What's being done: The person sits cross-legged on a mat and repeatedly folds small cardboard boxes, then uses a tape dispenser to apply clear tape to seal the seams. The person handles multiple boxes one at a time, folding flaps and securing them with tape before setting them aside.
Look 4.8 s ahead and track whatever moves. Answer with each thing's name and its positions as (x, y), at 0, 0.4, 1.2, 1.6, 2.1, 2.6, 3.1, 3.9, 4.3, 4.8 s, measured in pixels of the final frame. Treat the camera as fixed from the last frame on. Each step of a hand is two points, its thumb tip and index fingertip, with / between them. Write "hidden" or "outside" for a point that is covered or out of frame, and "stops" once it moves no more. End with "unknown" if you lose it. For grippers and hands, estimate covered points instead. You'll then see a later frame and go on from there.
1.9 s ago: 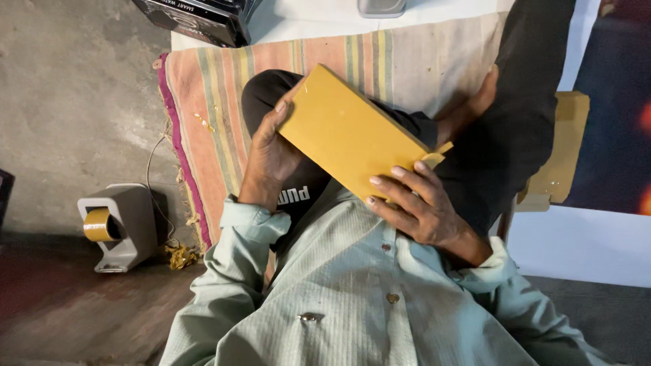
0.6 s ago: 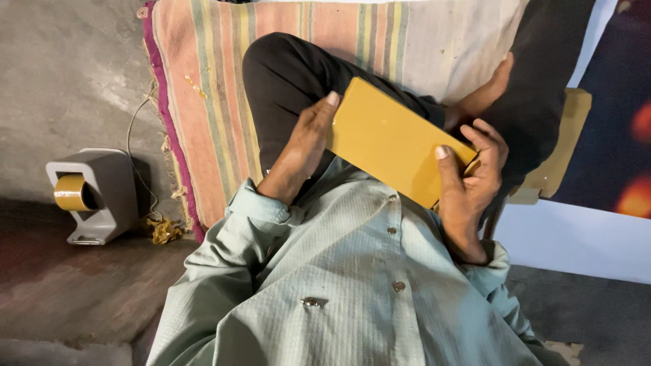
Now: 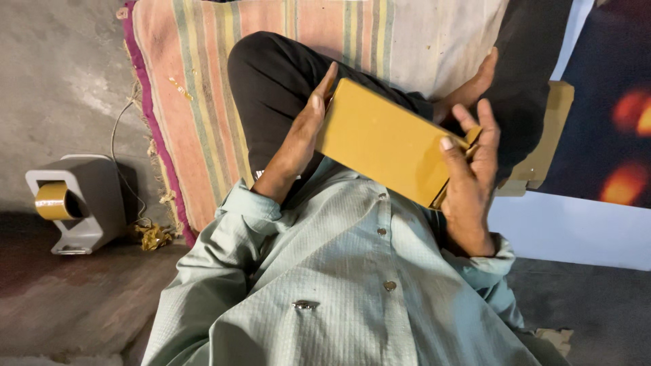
small yellow-brown cardboard box: (392, 142) (383, 136) (389, 122) outside hidden hidden hidden hidden hidden hidden
small yellow-brown cardboard box: (547, 137) (547, 137) (547, 137) (547, 137) (547, 137) (547, 137) (541, 127) (512, 136) (415, 102) (371, 123)
left hand: (321, 99)/(339, 77) (348, 94)/(342, 66) (351, 55)/(352, 31) (401, 61)/(384, 39) (413, 56)/(389, 52) (404, 63)/(385, 59) (391, 68)/(372, 68) (436, 43)/(455, 71) (409, 89)/(408, 48) (360, 87)/(392, 26)
right hand: (448, 140)/(481, 103) (434, 132)/(477, 95) (419, 156)/(420, 145) (585, 46)/(586, 44) outside (503, 173)/(490, 178) (505, 155)/(565, 143) (547, 159)/(548, 154) (467, 102)/(491, 62) (394, 94)/(404, 55)

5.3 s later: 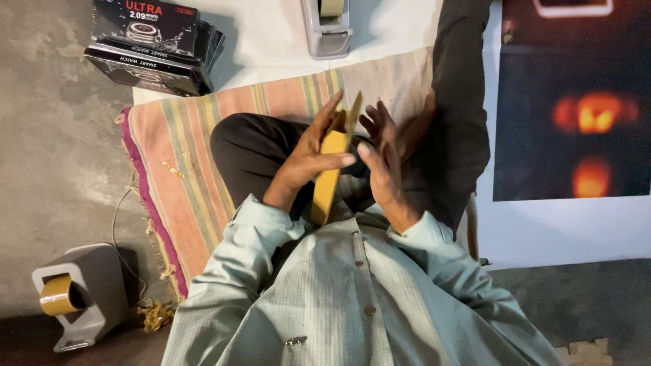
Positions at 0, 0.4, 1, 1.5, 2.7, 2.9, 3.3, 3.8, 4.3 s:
small yellow-brown cardboard box: (332, 168) (353, 118) (339, 173) (335, 178) (339, 181) (339, 190) (336, 168) stops
left hand: (352, 160)/(335, 90) (379, 142)/(311, 89) (320, 136)/(321, 125) (313, 121)/(320, 114) (325, 141)/(329, 138) (333, 147)/(331, 138) (341, 94)/(341, 95) (320, 64)/(329, 47) (313, 57)/(324, 47)
right hand: (362, 145)/(375, 104) (371, 133)/(377, 116) (365, 134)/(360, 127) (365, 133)/(367, 117) (359, 137)/(351, 128) (349, 141)/(348, 141) (368, 98)/(367, 92) (324, 9)/(324, 19) outside/(326, 10)

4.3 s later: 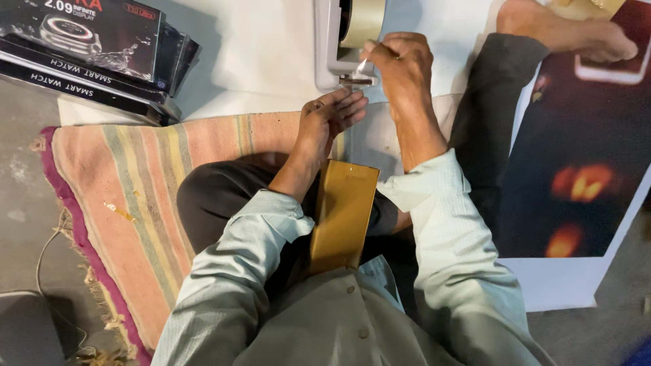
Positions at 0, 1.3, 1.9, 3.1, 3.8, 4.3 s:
small yellow-brown cardboard box: (344, 217) (344, 217) (344, 217) (344, 217) (350, 252) (332, 299)
strip of clear tape: (361, 68) (352, 97) (363, 121) (356, 158) (362, 254) (333, 316)
left hand: (336, 102)/(350, 89) (359, 93)/(357, 94) (369, 109)/(365, 118) (370, 144)/(360, 151) (367, 238)/(369, 233) (327, 277)/(321, 259)
right hand: (365, 45)/(365, 56) (351, 117)/(355, 117) (362, 129)/(362, 132) (353, 166)/(381, 161) (356, 280)/(404, 232) (339, 343)/(379, 299)

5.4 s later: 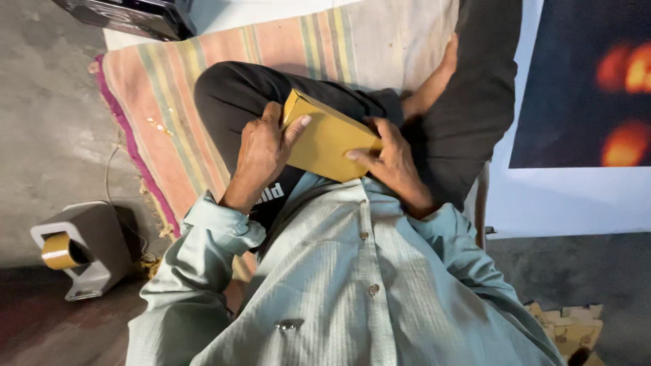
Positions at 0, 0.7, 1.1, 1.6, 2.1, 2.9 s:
small yellow-brown cardboard box: (330, 139) (330, 136) (331, 140) (330, 124) (331, 120) (332, 112)
left hand: (313, 122)/(284, 125) (329, 109)/(301, 74) (329, 92)/(305, 80) (312, 84)/(297, 58) (306, 100)/(294, 64) (300, 80)/(292, 45)
right hand: (347, 154)/(366, 124) (353, 137)/(371, 133) (354, 132)/(364, 121) (355, 122)/(370, 117) (359, 118)/(373, 115) (382, 131)/(391, 103)

